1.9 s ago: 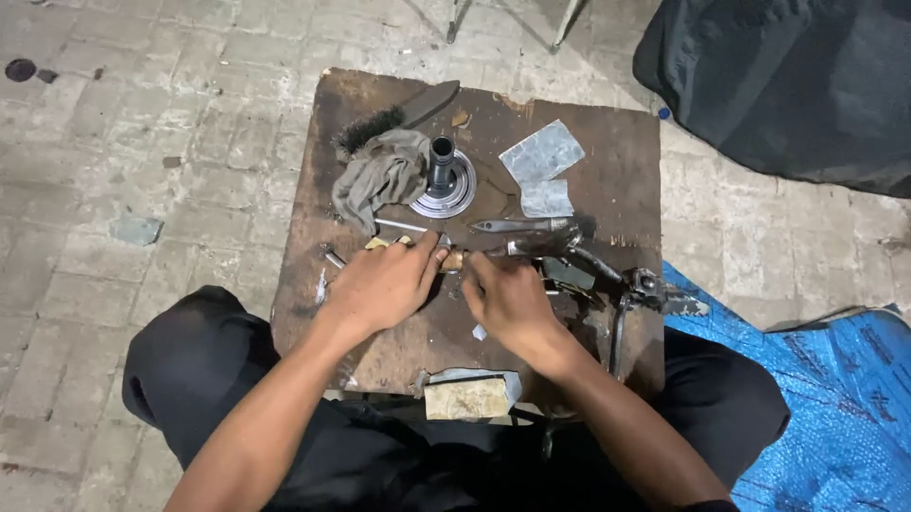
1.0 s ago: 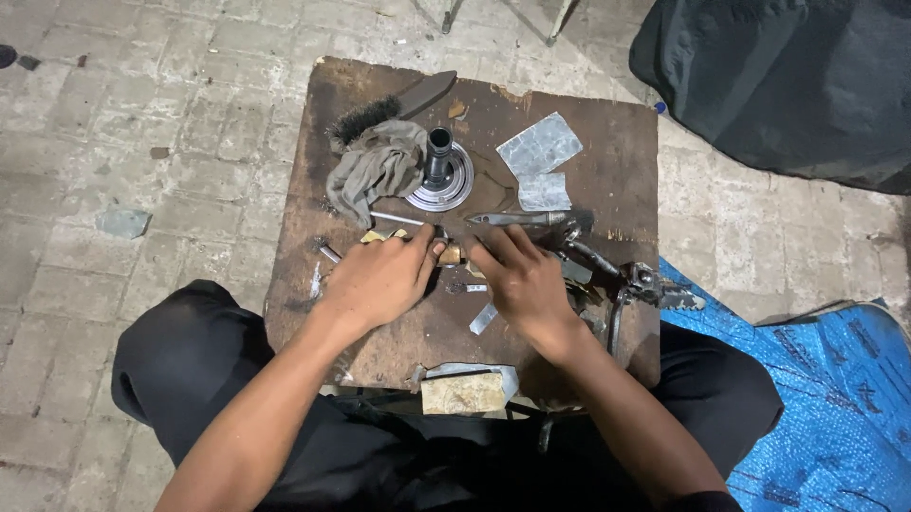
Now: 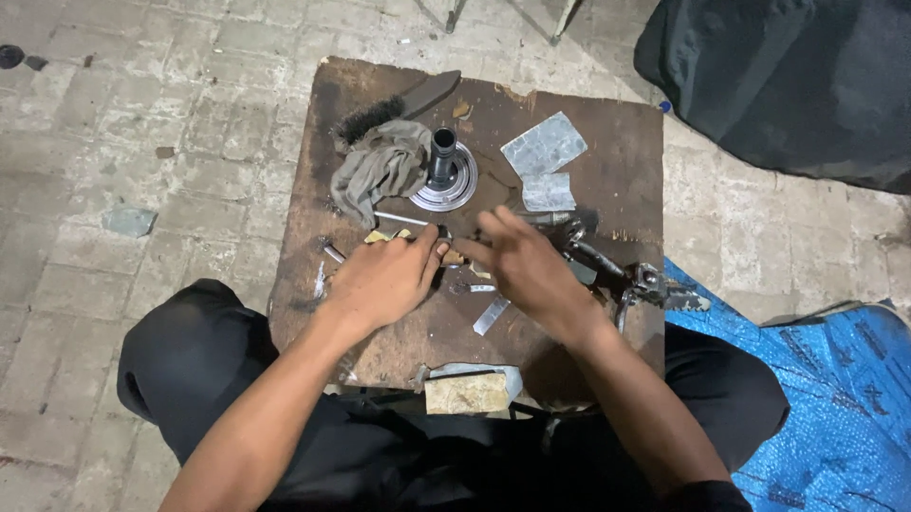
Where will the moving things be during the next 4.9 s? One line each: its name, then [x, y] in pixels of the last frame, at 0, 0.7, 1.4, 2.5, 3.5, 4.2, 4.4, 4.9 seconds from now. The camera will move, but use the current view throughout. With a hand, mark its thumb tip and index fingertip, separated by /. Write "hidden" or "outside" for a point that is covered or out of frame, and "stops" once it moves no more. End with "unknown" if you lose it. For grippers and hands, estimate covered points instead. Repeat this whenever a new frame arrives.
small grey piece of sandpaper: [453, 243] [456, 243] [456, 239] [471, 246] stops
right hand: [483, 251]/[467, 254] [483, 248]/[469, 257] [478, 250]/[469, 256] [471, 261]/[483, 268] [475, 248]/[481, 261] [476, 235]/[479, 252] [475, 243]/[480, 258] [476, 247]/[480, 264]

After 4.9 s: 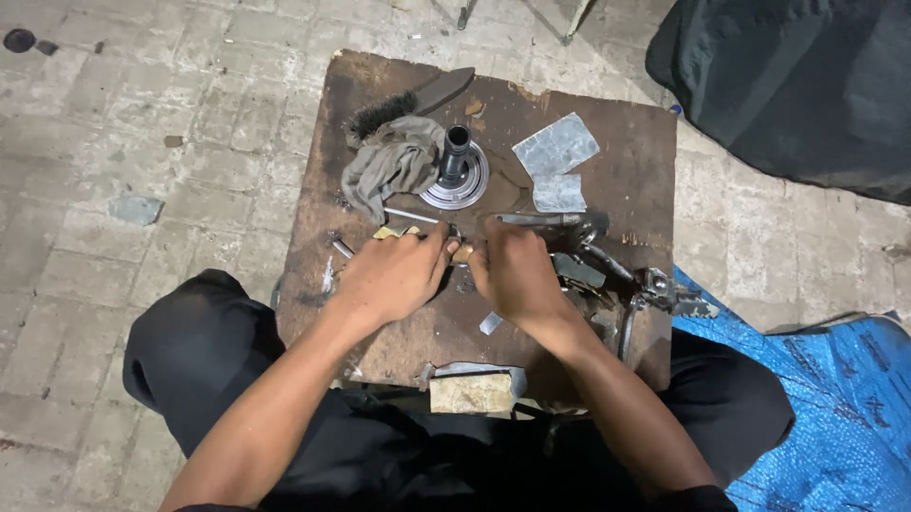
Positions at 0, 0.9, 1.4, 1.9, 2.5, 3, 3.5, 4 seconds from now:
left hand: [442, 252]/[440, 234] [455, 286]/[466, 258] unknown
right hand: [484, 244]/[487, 262] [478, 254]/[481, 259] [487, 253]/[485, 260] [484, 247]/[488, 256] [490, 245]/[495, 250] [481, 249]/[488, 252] [482, 249]/[488, 252] [486, 245]/[490, 244]

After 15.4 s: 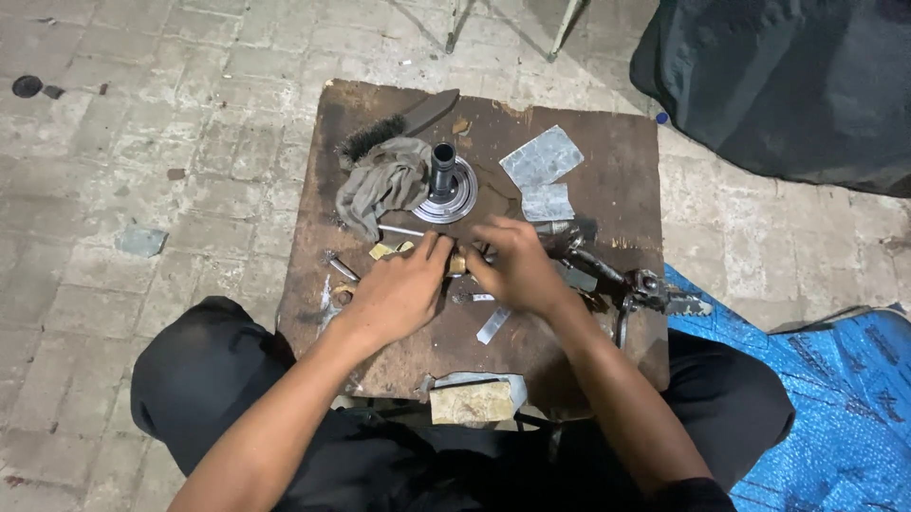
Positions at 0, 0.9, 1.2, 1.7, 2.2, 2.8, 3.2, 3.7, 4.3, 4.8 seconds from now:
small grey piece of sandpaper: [483, 250] [481, 251] [480, 251] [476, 253] [466, 249] stops
right hand: [475, 252]/[474, 255] [464, 255]/[462, 255] [466, 253]/[463, 252] [464, 260]/[465, 258] [471, 264]/[472, 260] [474, 255]/[477, 245] [469, 258]/[472, 239] [470, 254]/[470, 244] [473, 261]/[473, 247] [471, 256]/[472, 235]

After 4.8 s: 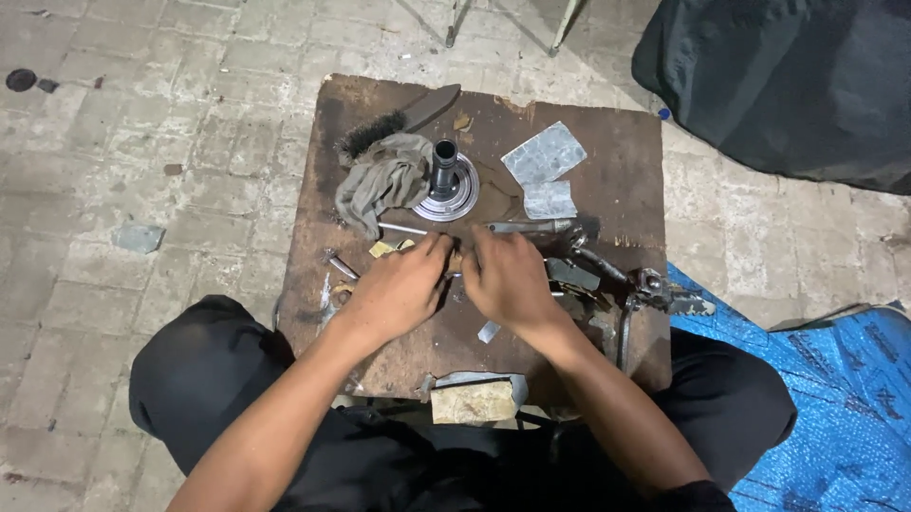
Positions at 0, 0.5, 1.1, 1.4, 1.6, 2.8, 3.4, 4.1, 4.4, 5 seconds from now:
right hand: [473, 255]/[474, 233] [473, 251]/[475, 244] [473, 259]/[475, 242] [472, 254]/[472, 232] [471, 249]/[470, 238] [471, 255]/[471, 226] [473, 259]/[474, 235] [476, 266]/[469, 257] [473, 263]/[472, 265] [484, 271]/[482, 281]

